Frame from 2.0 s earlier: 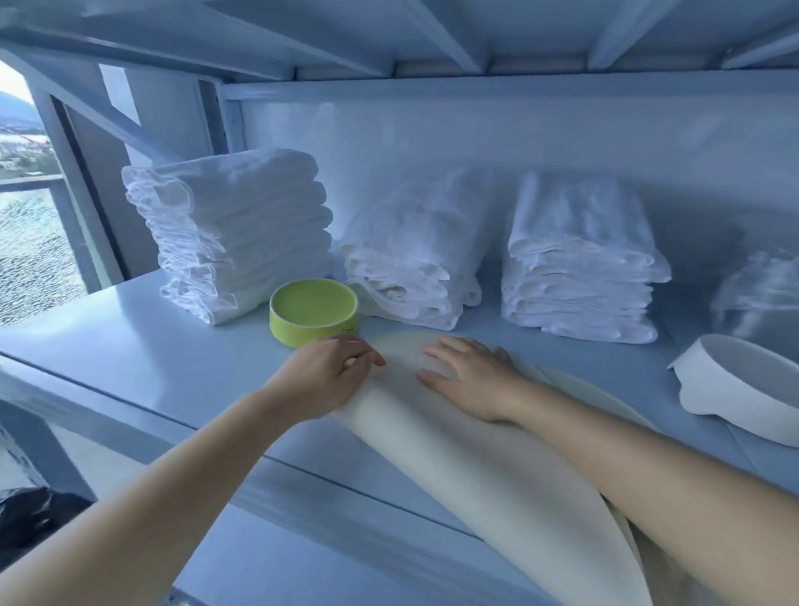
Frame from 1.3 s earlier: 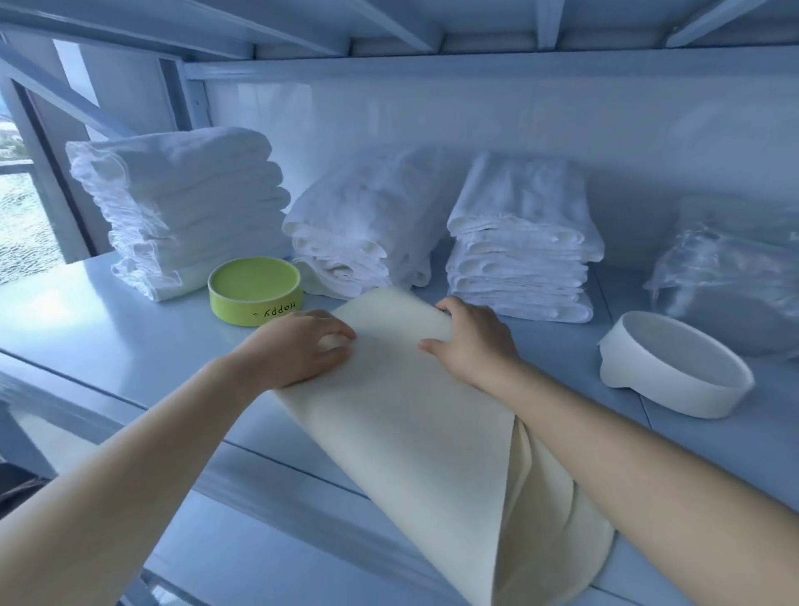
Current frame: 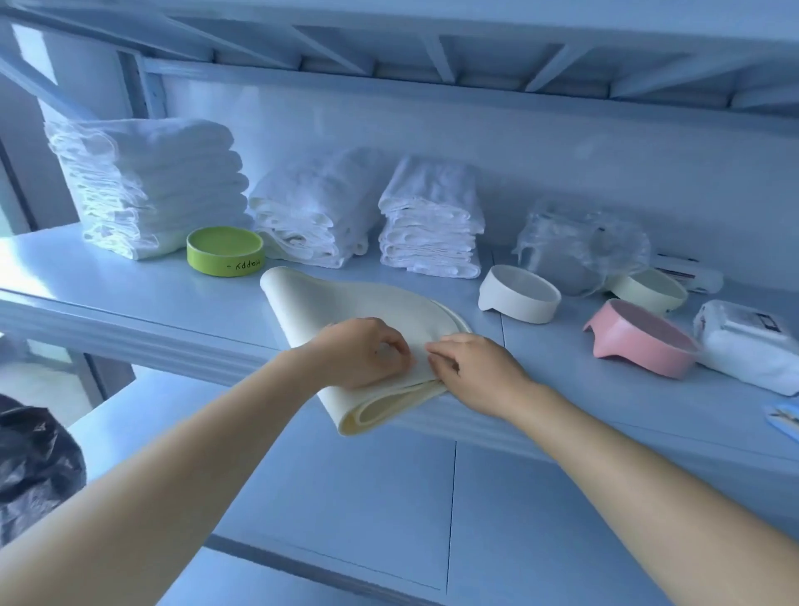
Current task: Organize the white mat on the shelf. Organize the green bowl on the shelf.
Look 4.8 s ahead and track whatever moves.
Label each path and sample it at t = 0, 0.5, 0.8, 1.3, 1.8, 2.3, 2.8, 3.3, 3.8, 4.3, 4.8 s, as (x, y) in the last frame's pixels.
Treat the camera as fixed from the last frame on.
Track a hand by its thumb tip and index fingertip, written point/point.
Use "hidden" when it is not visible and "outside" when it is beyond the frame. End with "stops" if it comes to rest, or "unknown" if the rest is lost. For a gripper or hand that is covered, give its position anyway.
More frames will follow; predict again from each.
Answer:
white folded mat: (362, 335) (368, 335) (361, 325) (356, 309) (386, 300) (388, 306) (395, 322) (393, 322) stops
left hand: (414, 358)/(412, 360) (381, 404)/(414, 359) (348, 380)/(381, 359) (289, 354)/(340, 332) (321, 331)/(359, 322) (358, 334)/(375, 328) (377, 309)/(389, 312) (377, 309)/(384, 305) (313, 278)/(324, 273) (221, 247)/(232, 236) (218, 252)/(217, 236)
right hand: (432, 354)/(431, 361) (427, 403)/(421, 356) (407, 381)/(393, 351) (413, 342)/(365, 325) (410, 333)/(383, 324) (388, 346)/(381, 346) (386, 338)/(401, 321) (393, 325)/(396, 311) (344, 287)/(339, 280) (253, 251)/(251, 240) (236, 272)/(236, 241)

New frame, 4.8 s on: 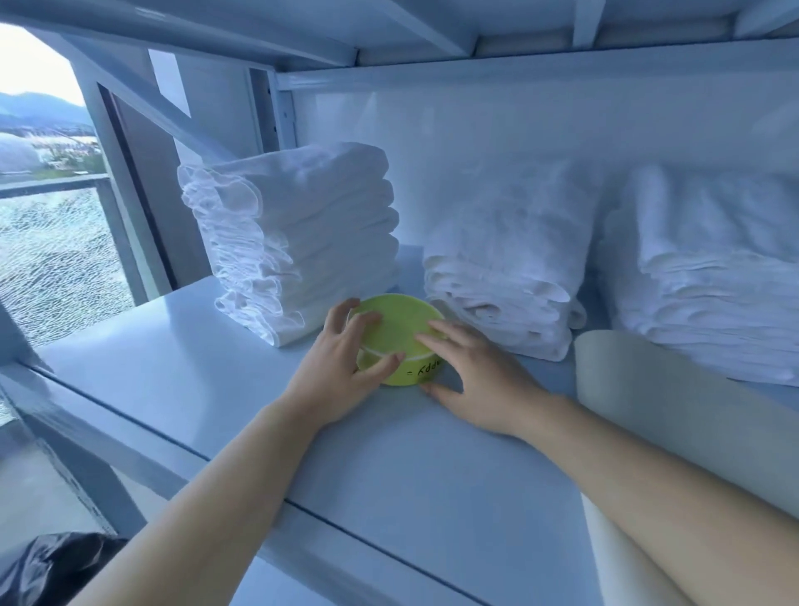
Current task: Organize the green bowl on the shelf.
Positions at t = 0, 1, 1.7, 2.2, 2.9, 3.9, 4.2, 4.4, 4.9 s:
green bowl: (398, 339) (413, 341) (411, 325) (429, 318) (416, 325) (416, 347) (417, 356) (418, 349) (418, 349)
left hand: (402, 358)/(385, 317) (390, 366)/(395, 316) (370, 327)/(375, 286) (406, 294)/(416, 262) (364, 308)/(373, 318) (413, 368)/(413, 372) (420, 380)/(415, 377) (422, 379)/(418, 366) (609, 351)/(614, 331)
right hand: (418, 381)/(412, 326) (423, 387)/(414, 344) (441, 351)/(435, 307) (458, 321)/(456, 277) (419, 382)/(411, 358) (438, 376)/(424, 369) (436, 380)/(421, 363) (433, 379)/(423, 334) (646, 370)/(631, 339)

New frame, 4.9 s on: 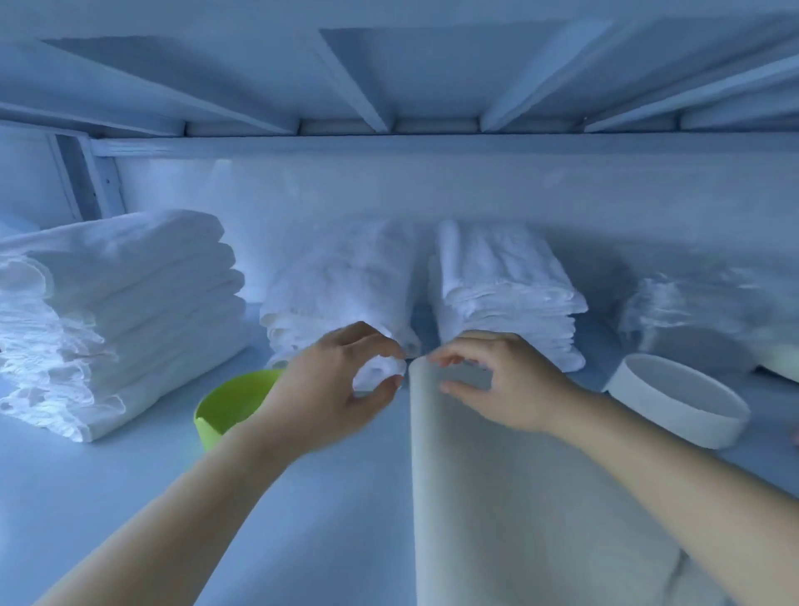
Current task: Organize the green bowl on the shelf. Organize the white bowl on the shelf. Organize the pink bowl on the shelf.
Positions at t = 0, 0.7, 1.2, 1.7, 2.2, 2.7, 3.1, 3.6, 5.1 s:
white bowl: (678, 400) (678, 400) (691, 402) (701, 367) (701, 381) (701, 396) (729, 404) (738, 414) (771, 413)
left hand: (397, 376)/(408, 359) (695, 431)/(700, 377) (722, 468)/(706, 415) (742, 403)/(724, 378) (701, 363)/(686, 397) (673, 366)/(670, 352) (760, 422)/(729, 408) (728, 441)/(705, 421) outside
right hand: (441, 385)/(427, 362) (746, 431)/(722, 391) (753, 429)/(728, 378) (764, 431)/(757, 366) (736, 447)/(710, 401) (741, 441)/(732, 443) (756, 441)/(723, 437) (769, 425)/(737, 406) outside

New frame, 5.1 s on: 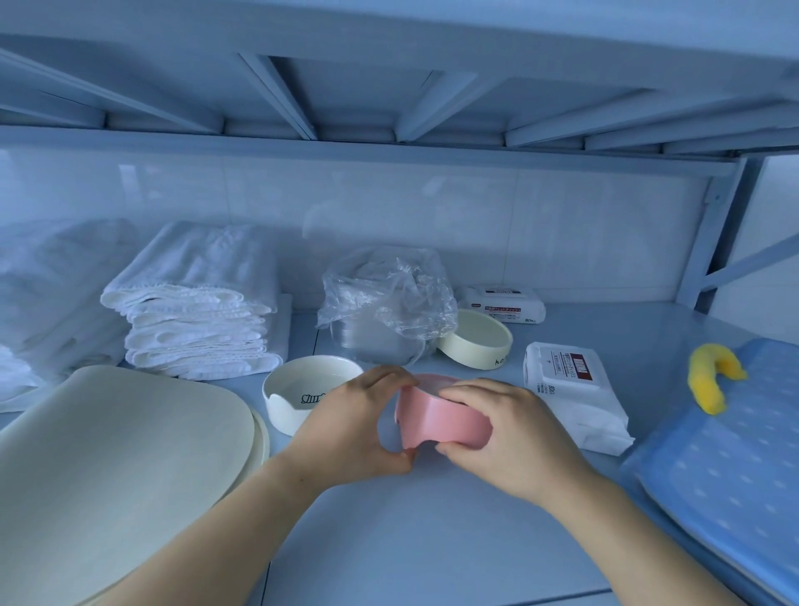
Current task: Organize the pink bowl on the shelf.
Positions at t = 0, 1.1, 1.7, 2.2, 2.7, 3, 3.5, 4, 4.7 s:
white bowl: (310, 394) (310, 394) (310, 394) (310, 394) (310, 394) (310, 394) (330, 404) stops
pink bowl: (442, 414) (434, 407) (435, 390) (437, 388) (416, 374) (409, 367) (410, 373) (403, 382) (399, 377)
left hand: (415, 453)/(419, 384) (355, 396)/(359, 380) (338, 412)/(354, 388) (401, 418)/(400, 349) (403, 379)/(382, 347) (405, 365)/(374, 359) (348, 413)/(351, 376) (351, 412)/(340, 408) (339, 423)/(333, 407)
right hand: (438, 446)/(432, 391) (428, 460)/(428, 413) (436, 407)/(429, 370) (437, 371)/(405, 351) (404, 436)/(416, 428) (420, 417)/(409, 417) (446, 401)/(424, 396) (442, 399)/(408, 386) (421, 398)/(410, 387)

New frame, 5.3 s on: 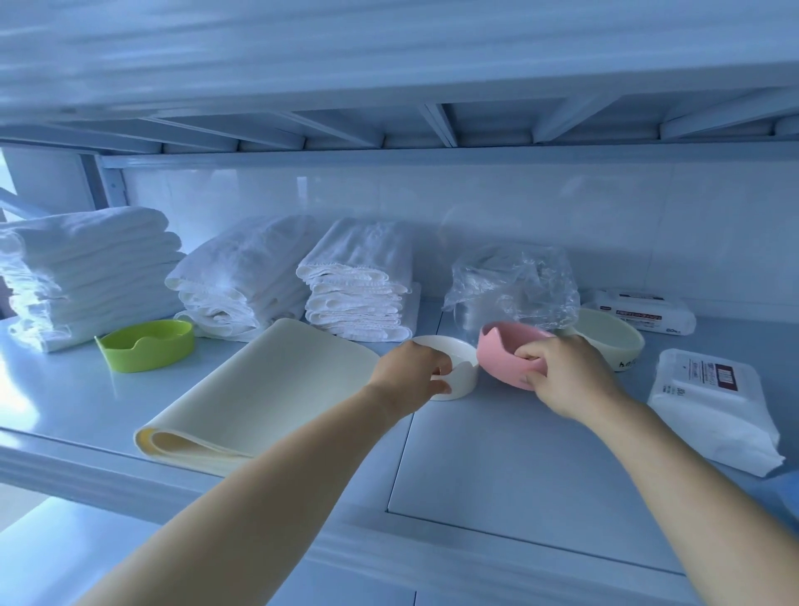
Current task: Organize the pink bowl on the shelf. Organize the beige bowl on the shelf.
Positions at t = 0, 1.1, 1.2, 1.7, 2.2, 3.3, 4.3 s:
white bowl: (443, 366) (425, 361) stops
pink bowl: (517, 355) (533, 382) stops
beige bowl: (605, 339) (605, 339) (605, 339) (605, 339) (605, 339) (604, 336) (621, 316)
left hand: (449, 383)/(446, 373) (523, 354)/(525, 337) (533, 351)/(536, 335) (588, 312)/(593, 296) (595, 295)/(604, 281) (545, 297)/(548, 271) (554, 299)/(560, 247)
right hand: (529, 374)/(521, 365) (557, 369)/(554, 357) (572, 359)/(569, 347) (655, 322)/(651, 311) (655, 321)/(653, 314) (600, 357)/(606, 339) (621, 330)/(618, 317)

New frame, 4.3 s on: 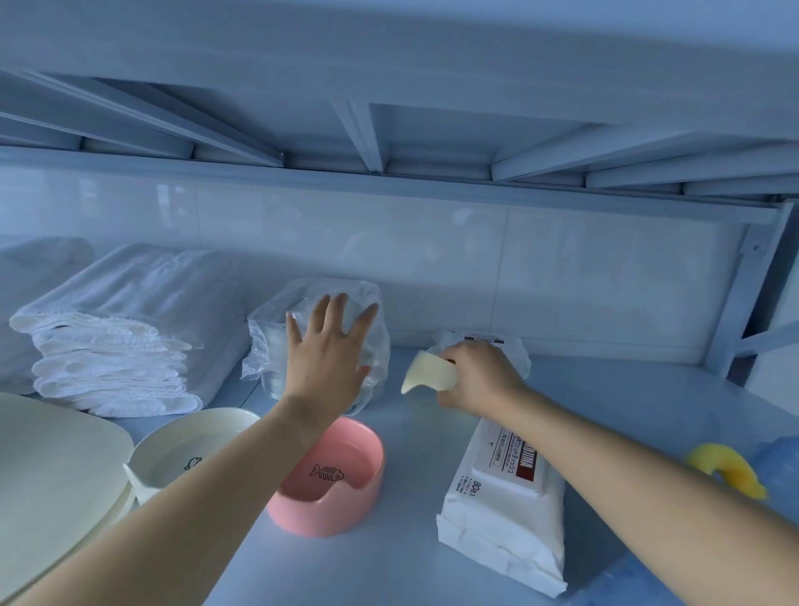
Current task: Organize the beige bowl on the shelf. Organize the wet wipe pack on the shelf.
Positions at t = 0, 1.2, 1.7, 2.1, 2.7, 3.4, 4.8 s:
beige bowl: (443, 375) (445, 391) (443, 401) (430, 406) (425, 407) (442, 409) (462, 419)
left hand: (368, 358)/(372, 297) (436, 404)/(434, 402) (430, 422)/(433, 410) (386, 403)/(397, 400) (386, 428)/(393, 417) (424, 425)/(435, 400) (500, 478)/(511, 448)
right hand: (440, 393)/(440, 376) (460, 406)/(454, 387) (461, 414)/(456, 403) (429, 417)/(427, 414) (413, 418)/(413, 406) (454, 425)/(453, 398) (521, 461)/(520, 440)

